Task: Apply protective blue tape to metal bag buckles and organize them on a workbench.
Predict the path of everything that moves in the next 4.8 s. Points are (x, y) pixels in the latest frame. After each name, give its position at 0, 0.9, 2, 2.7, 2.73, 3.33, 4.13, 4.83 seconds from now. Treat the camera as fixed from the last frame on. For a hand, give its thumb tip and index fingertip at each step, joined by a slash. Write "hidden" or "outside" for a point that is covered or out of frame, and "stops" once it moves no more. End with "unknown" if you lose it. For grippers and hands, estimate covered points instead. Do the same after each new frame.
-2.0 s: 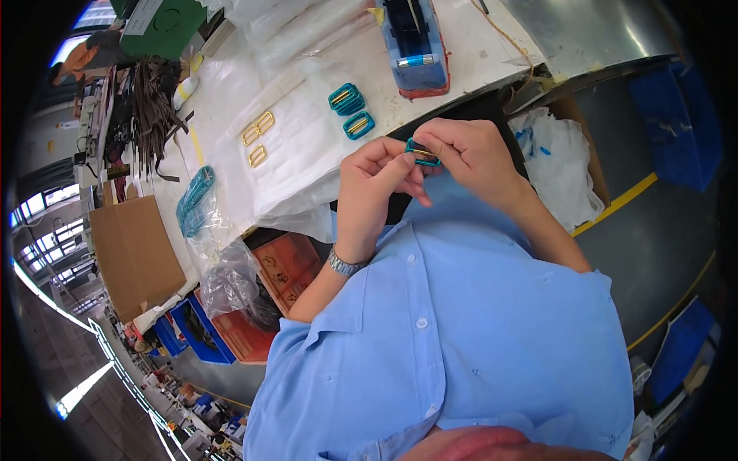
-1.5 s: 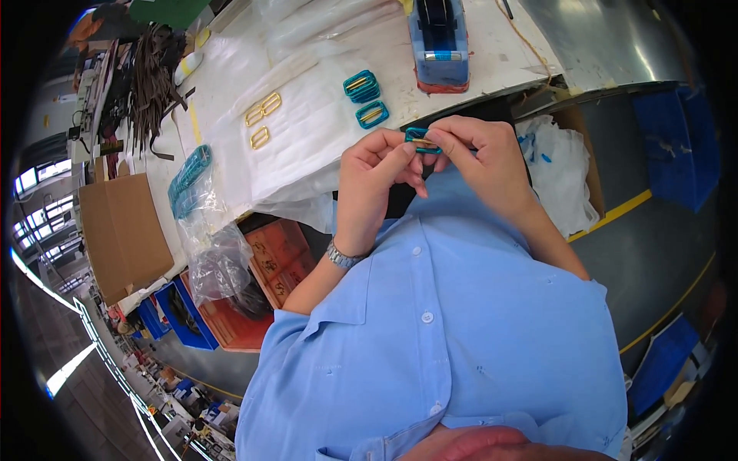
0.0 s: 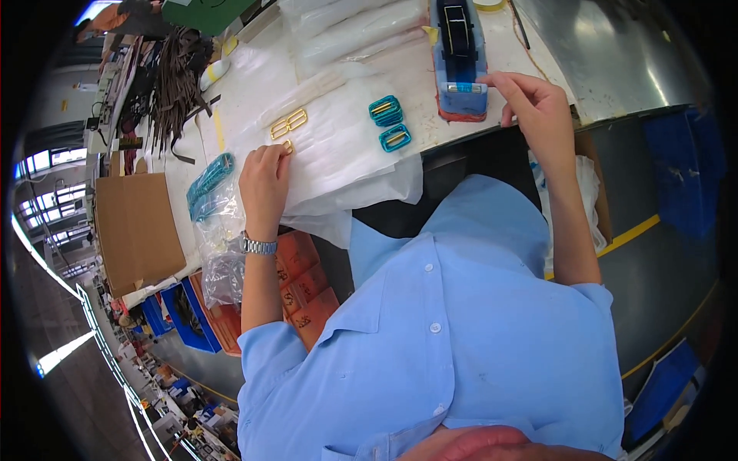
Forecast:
gold metal buckle: (286, 148) (446, 157) (467, 148) (462, 154) (462, 154) (461, 150) (468, 126) (467, 133)
strip of blue tape: hidden (465, 139) (460, 127) (457, 124) (457, 124) (457, 118) (464, 104) (464, 105)
left hand: (286, 155)/(283, 154) (433, 151)/(436, 156) (460, 147)/(451, 146) (455, 145)/(459, 149) (455, 145)/(460, 149) (446, 124)/(454, 146) (449, 148)/(448, 144) (456, 130)/(455, 141)
right hand: (496, 77)/(488, 81) (470, 165)/(460, 166) (464, 168)/(453, 153) (473, 162)/(451, 159) (473, 164)/(451, 161) (460, 169)/(464, 121) (460, 138)/(452, 114) (463, 160)/(450, 141)

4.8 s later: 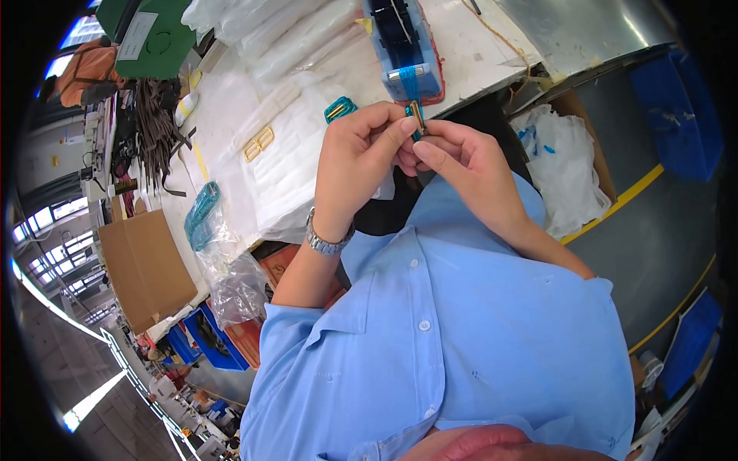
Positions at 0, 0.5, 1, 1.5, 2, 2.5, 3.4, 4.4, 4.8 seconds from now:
gold metal buckle: (415, 120) (412, 114) (408, 105) (417, 114) (410, 106) (410, 106) (419, 130) (402, 158) (355, 140)
left hand: (408, 119)/(412, 129) (403, 101)/(405, 122) (390, 108)/(391, 113) (415, 135)/(412, 125) (409, 118)/(413, 109) (408, 115)/(412, 114) (419, 128)/(421, 150) (395, 176)/(389, 148) (356, 161)/(347, 136)
right hand: (421, 148)/(408, 130) (417, 133)/(406, 89) (410, 128)/(403, 93) (419, 128)/(414, 113) (428, 106)/(413, 97) (424, 128)/(413, 101) (422, 147)/(417, 138) (410, 148)/(417, 163) (404, 149)/(393, 164)

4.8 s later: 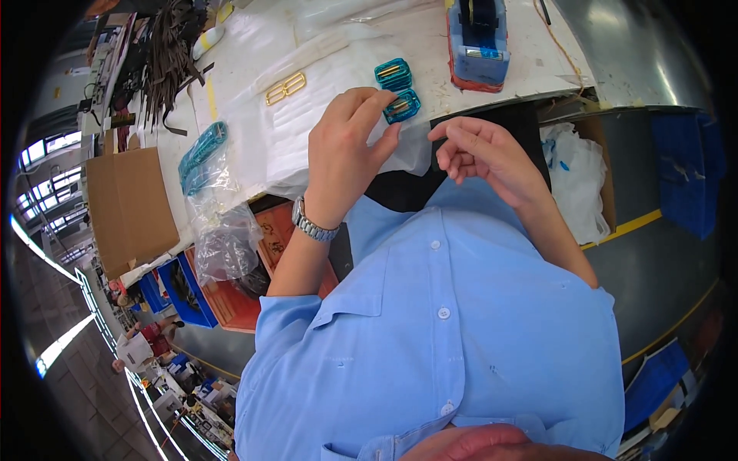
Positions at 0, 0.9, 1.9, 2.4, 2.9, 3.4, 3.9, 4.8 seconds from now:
gold metal buckle: (276, 95) (278, 93) (468, 122) (478, 118) (477, 115) (519, 137) (510, 116) (503, 141)
strip of blue tape: hidden hidden (487, 101) (487, 91) (482, 87) (480, 67) stops
left hand: (396, 127)/(395, 98) (275, 103)/(273, 96) (462, 124)/(461, 126) (480, 117)/(476, 122) (477, 113)/(472, 109) (457, 147)/(460, 143) (509, 129)/(505, 102) (497, 155)/(490, 149)
right hand: (452, 127)/(435, 140) (524, 43)/(512, 49) (487, 132)/(474, 127) (484, 141)/(468, 127) (481, 133)/(467, 123) (519, 157)/(509, 159) (510, 142)/(515, 114) (514, 144)/(502, 152)

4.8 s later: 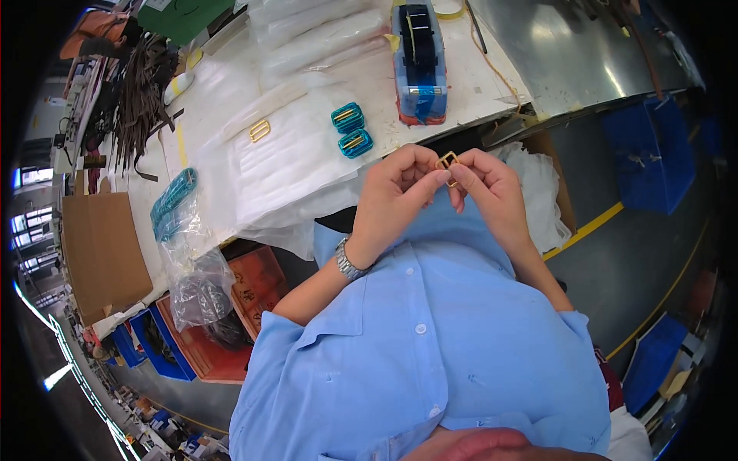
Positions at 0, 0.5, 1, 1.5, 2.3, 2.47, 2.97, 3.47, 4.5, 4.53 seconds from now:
gold metal buckle: (449, 167) (406, 174) (391, 181) (399, 176) (399, 159) (403, 157) (434, 146) (445, 158) (446, 198) (450, 197)
strip of blue tape: (424, 106) (424, 106) (420, 102) (440, 121) (426, 145) (429, 145) (423, 117) (441, 135) (527, 164) (526, 170)
left hand: (445, 181)/(439, 177) (397, 176)/(404, 169) (371, 180)/(377, 176) (383, 178)/(390, 174) (380, 163)/(387, 154) (386, 155)/(394, 147) (430, 144)/(429, 145) (438, 167)/(435, 161) (436, 198)/(437, 193) (439, 198)/(440, 193)
right hand: (459, 168)/(450, 177) (461, 71)/(455, 79) (406, 81)/(409, 86) (443, 142)/(429, 135) (424, 178)/(422, 180) (427, 181)/(426, 185) (450, 127)/(436, 129) (443, 114)/(429, 119) (527, 172)/(529, 164) (527, 176)/(531, 167)

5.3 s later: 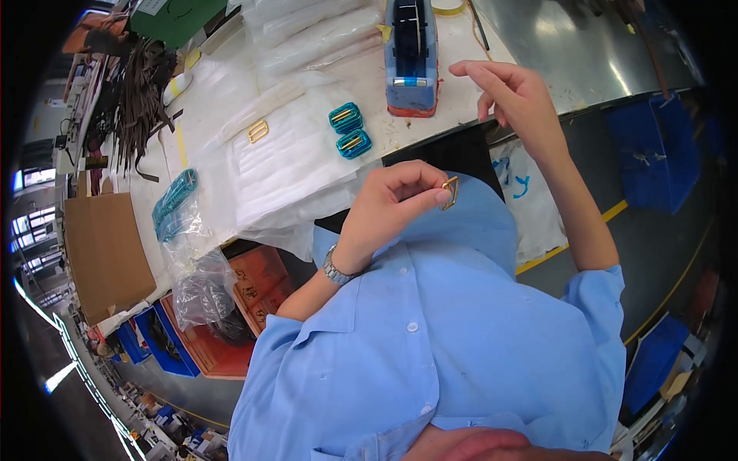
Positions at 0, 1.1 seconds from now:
gold metal buckle: (449, 191) (400, 176)
left hand: (444, 197)/(445, 194) (391, 180)/(395, 177)
right hand: (473, 71)/(459, 71) (421, 121)/(420, 124)

